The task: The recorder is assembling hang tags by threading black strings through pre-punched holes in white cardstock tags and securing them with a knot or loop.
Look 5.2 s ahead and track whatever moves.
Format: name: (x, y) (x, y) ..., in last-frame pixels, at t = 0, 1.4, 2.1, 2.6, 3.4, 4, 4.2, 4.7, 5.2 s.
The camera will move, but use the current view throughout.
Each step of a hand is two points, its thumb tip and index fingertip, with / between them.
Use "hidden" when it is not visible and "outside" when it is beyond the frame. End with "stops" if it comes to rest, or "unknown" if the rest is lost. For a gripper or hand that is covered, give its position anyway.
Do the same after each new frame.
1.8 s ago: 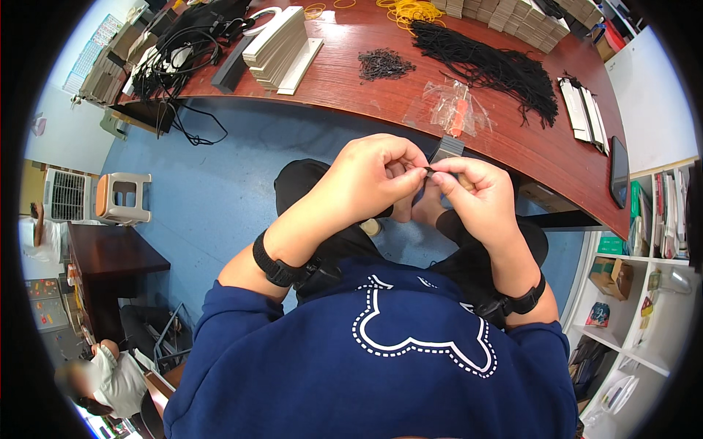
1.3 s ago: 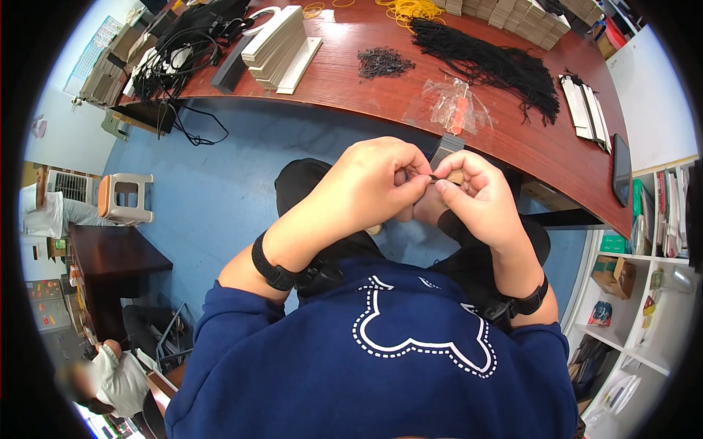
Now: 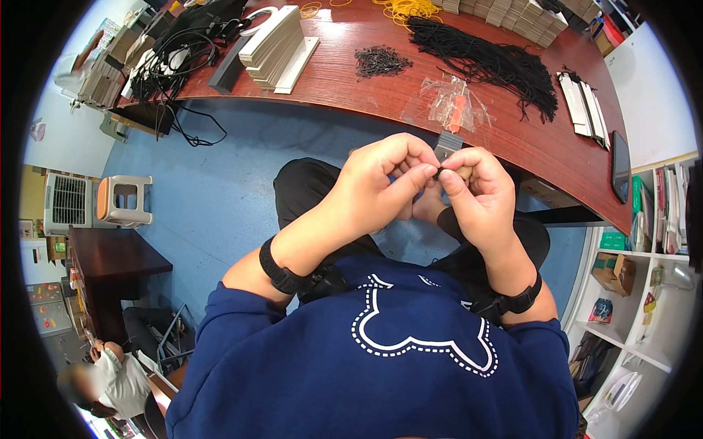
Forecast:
short black string: (439, 170) (432, 177) (425, 193) (423, 201) (420, 189) (435, 181) (434, 175) (446, 168) (442, 176)
left hand: (427, 171)/(428, 166) (418, 180)/(423, 168) (421, 177)/(423, 169) (419, 169)/(425, 164) (394, 175)/(396, 176) (419, 200)/(415, 199) (422, 197)/(417, 198) (417, 181)/(424, 157) (422, 187)/(435, 152)
right hand: (441, 174)/(444, 168) (437, 175)/(437, 172) (436, 175)/(437, 171) (434, 178)/(433, 173) (437, 196)/(434, 199) (444, 176)/(436, 168) (445, 177)/(435, 171) (452, 174)/(454, 158) (443, 187)/(451, 159)

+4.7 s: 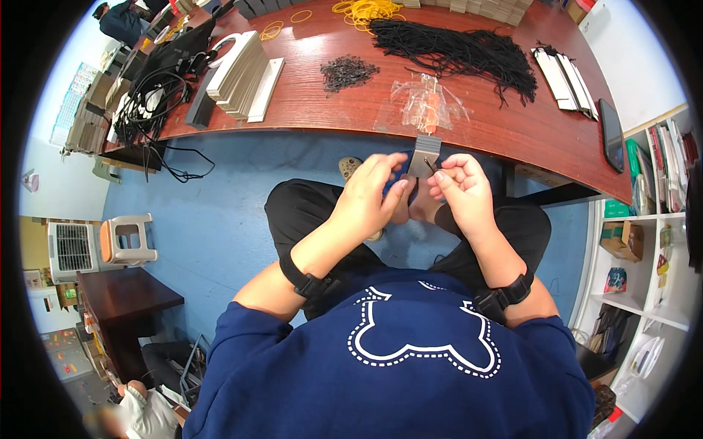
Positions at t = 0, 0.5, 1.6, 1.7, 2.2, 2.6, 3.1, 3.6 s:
short black string: (431, 169) (427, 178) (429, 183) (428, 187) (425, 192) (423, 196) (425, 215) (423, 218)
small cardstock hang tag: (422, 164) (423, 169) (430, 175) (434, 181) hidden hidden hidden (430, 247)
left hand: (403, 188)/(405, 162) (407, 194)/(414, 157) (415, 181)/(419, 170) (417, 186)/(420, 176) (425, 166)/(425, 172) (418, 182)/(417, 189) (412, 225)/(424, 207) (411, 216)/(407, 213)
right hand: (437, 175)/(437, 158) (429, 190)/(434, 159) (430, 186)/(428, 204) (430, 186)/(428, 205) (429, 185)/(430, 207) (424, 198)/(431, 218) (410, 212)/(415, 201) (416, 201)/(410, 215)

